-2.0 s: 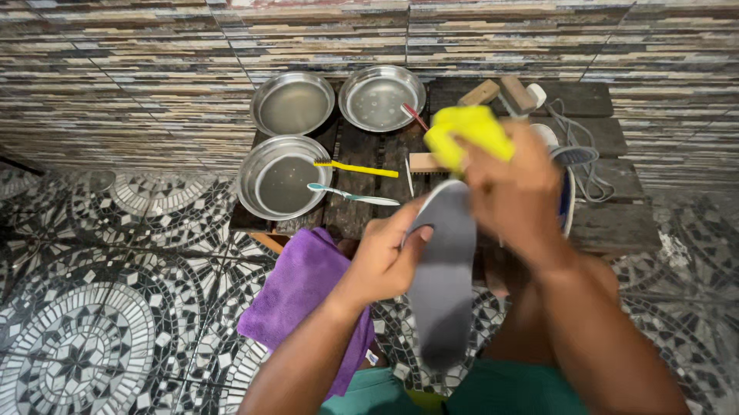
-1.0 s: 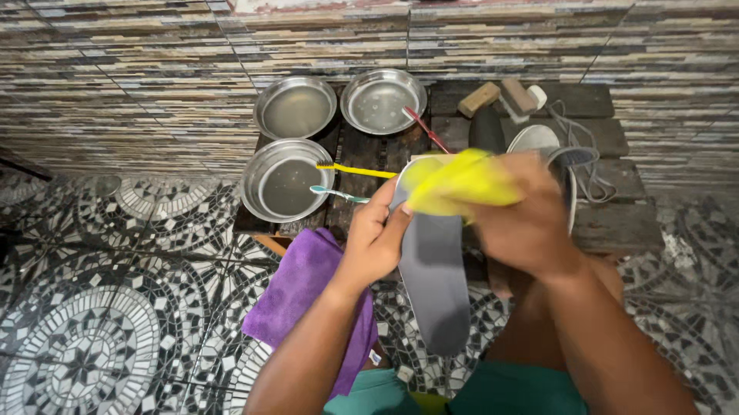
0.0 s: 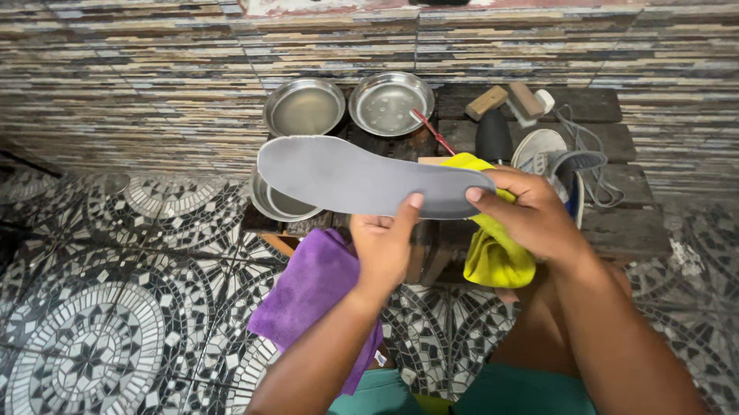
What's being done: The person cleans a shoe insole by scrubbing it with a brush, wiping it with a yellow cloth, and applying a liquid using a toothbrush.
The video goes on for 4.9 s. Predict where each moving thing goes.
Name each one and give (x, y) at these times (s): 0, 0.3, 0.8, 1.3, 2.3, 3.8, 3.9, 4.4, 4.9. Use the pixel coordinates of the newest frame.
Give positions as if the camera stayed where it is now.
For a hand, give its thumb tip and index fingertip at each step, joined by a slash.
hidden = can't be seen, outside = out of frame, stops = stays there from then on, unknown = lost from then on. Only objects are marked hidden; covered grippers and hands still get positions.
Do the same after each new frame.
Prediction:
gray shoe insole: (372, 182) (372, 176) (358, 200) (423, 219) (428, 215) (457, 108) (455, 109) (448, 114) (436, 112)
yellow cloth: (494, 231) (506, 267) (504, 208) (498, 214) (605, 352) (525, 266) stops
left hand: (422, 192)/(403, 190) (372, 172)/(373, 172) (338, 161)/(360, 180) (412, 194)/(427, 170) (404, 185)/(419, 168) (414, 106)/(357, 85) (409, 103)/(352, 83) (332, 95)/(367, 75) (358, 138)/(369, 61)
right hand: (469, 194)/(462, 193) (463, 215)/(458, 216) (517, 179)/(518, 152) (504, 189)/(503, 175) (657, 299)/(664, 283) (567, 92)/(566, 102) (566, 94)/(567, 106) (556, 118)/(548, 130) (543, 110)/(545, 125)

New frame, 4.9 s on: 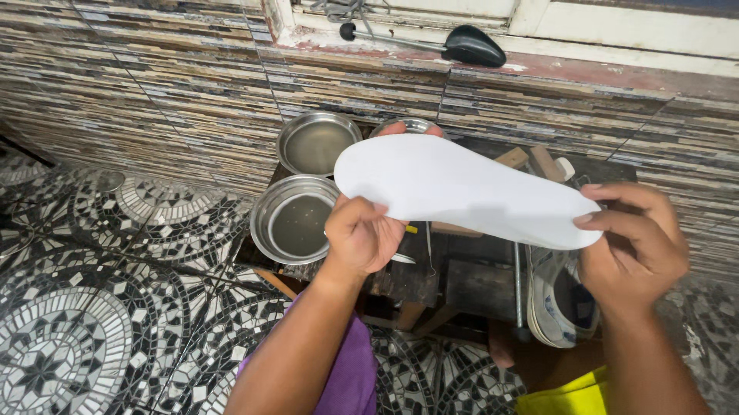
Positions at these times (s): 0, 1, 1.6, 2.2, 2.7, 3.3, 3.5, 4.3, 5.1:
gray shoe insole: (468, 191) (460, 186) (438, 146) (537, 180) (536, 185) (542, 180) (552, 177) (548, 186) (464, 136)
left hand: (382, 212)/(401, 128) (387, 226)/(404, 133) (444, 204)/(447, 156) (466, 252)/(483, 217) (461, 251)/(482, 226) (460, 219)/(465, 166) (472, 226)/(455, 168) (488, 236)/(489, 232) (464, 218)/(463, 211)
right hand: (582, 205)/(583, 222) (569, 208)/(575, 219) (496, 244)/(507, 222) (439, 274)/(462, 240) (440, 274)/(459, 244) (499, 236)/(486, 235) (506, 228)/(503, 235) (518, 221)/(516, 228) (475, 237)/(489, 217)

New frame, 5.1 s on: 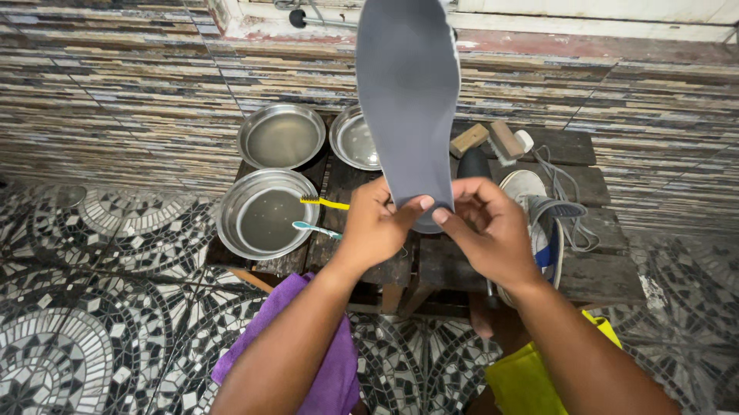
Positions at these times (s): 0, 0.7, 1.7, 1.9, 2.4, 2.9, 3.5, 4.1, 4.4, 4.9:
gray shoe insole: (412, 115) (381, 216) (386, 223) (384, 216) (395, 224) (477, 192) (465, 210) (383, 157) (409, 159) (389, 168)
left hand: (421, 197)/(419, 189) (433, 208)/(426, 201) (446, 214)/(436, 211) (450, 218)/(438, 212) (447, 216)/(442, 216) (436, 214)/(422, 224) (423, 221)/(416, 223) (381, 152)/(367, 138) (319, 135)/(332, 133) (323, 142)/(352, 123)
right hand: (432, 214)/(444, 192) (478, 201)/(460, 204) (475, 195)/(468, 195) (474, 204)/(467, 203) (461, 207)/(457, 207) (463, 191)/(482, 177) (551, 154)/(545, 179) (440, 224)/(442, 215) (487, 176)/(491, 174) (472, 179)/(472, 180)

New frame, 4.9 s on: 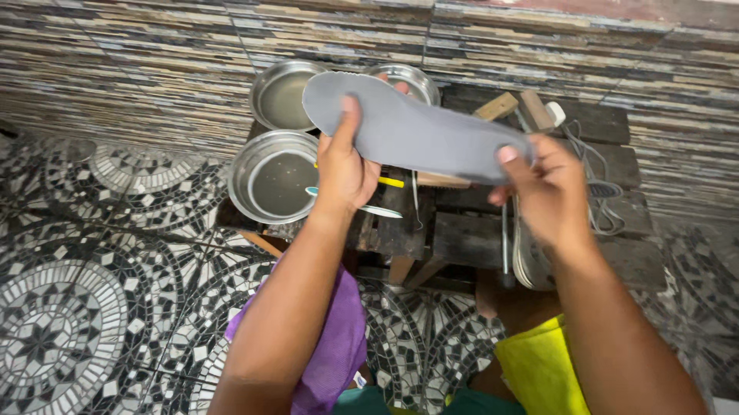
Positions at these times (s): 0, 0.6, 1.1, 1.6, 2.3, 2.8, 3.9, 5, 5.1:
gray shoe insole: (416, 133) (430, 152) (331, 93) (327, 92) (310, 84) (299, 70) (302, 52) (321, 57) (330, 63)
red toothbrush: hidden hidden (433, 131) (429, 100) (417, 86) (414, 74) (425, 90) (440, 100) (409, 138)
wooden scrub brush: (443, 181) (443, 181) (443, 181) (437, 195) (434, 217) stops
left hand: (348, 99)/(380, 81) (394, 177)/(459, 147) (312, 112)/(356, 85) (301, 118)/(313, 69) (284, 121)/(287, 67) (265, 108)/(293, 67) (261, 101)/(315, 57) (274, 113)/(338, 57) (278, 115)/(346, 59)
right hand: (504, 150)/(503, 152) (455, 41)/(448, 31) (446, 158)/(457, 151) (448, 111)/(452, 105) (438, 94)/(436, 93) (436, 99)/(439, 105) (442, 114)/(438, 134) (475, 106)/(463, 86) (459, 127)/(447, 126)

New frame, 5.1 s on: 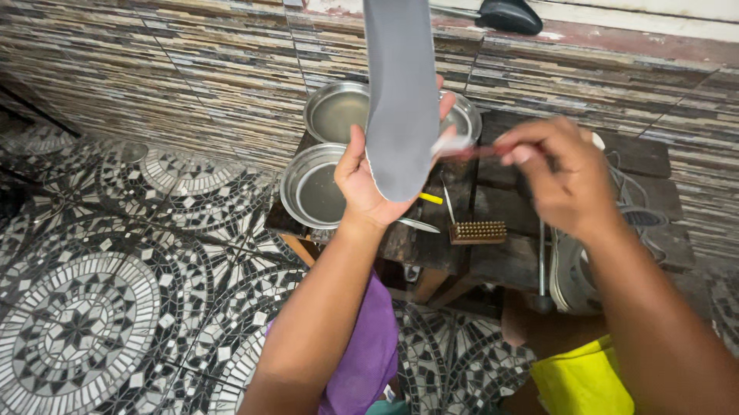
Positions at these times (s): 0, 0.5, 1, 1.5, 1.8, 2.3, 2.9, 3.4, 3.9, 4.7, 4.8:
gray shoe insole: (402, 83) (446, 97) (449, 96) (454, 96) (451, 96) (442, 97) (439, 92) (451, 99) (461, 99) (471, 101) (472, 101)
red toothbrush: (471, 152) (470, 162) (451, 192) (475, 162) (478, 168) (458, 202) (463, 196) (502, 149) (482, 176) (480, 154) (465, 192)
left hand: (355, 125)/(413, 81) (395, 136)/(456, 96) (395, 131)/(461, 97) (401, 132)/(456, 102) (400, 130)/(455, 103) (395, 123)/(460, 96) (393, 123)/(455, 91) (401, 126)/(458, 100) (408, 128)/(469, 108) (422, 129)/(487, 126) (419, 130)/(483, 124)
right hand: (515, 145)/(502, 144) (496, 154)/(501, 157) (475, 181)/(475, 180) (506, 149)/(508, 148) (510, 154)/(511, 153) (481, 192)/(480, 186) (486, 184)/(494, 177) (534, 139)/(544, 136) (512, 164)/(515, 164) (514, 143)/(514, 148) (488, 182)/(493, 175)

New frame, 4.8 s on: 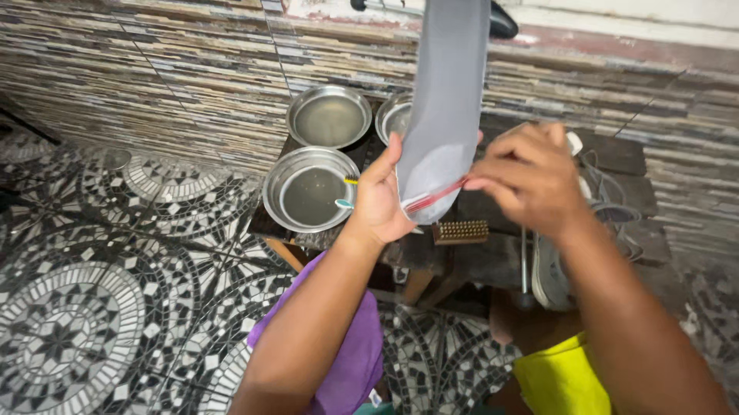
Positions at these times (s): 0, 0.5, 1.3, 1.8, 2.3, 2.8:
gray shoe insole: (447, 104) (437, 103) (389, 92) (356, 84) (375, 90) (379, 88)
red toothbrush: (441, 194) (454, 171) (450, 193) (481, 121) (447, 155) (465, 171)
left hand: (395, 133)/(460, 127) (390, 130)/(455, 114) (359, 126)/(422, 96) (328, 120)/(381, 87) (349, 125)/(395, 99) (353, 125)/(401, 100)
right hand: (465, 184)/(470, 176) (484, 156)/(483, 155) (476, 178)/(479, 173) (506, 136)/(500, 134) (460, 172)/(466, 168) (605, 95)/(566, 105)

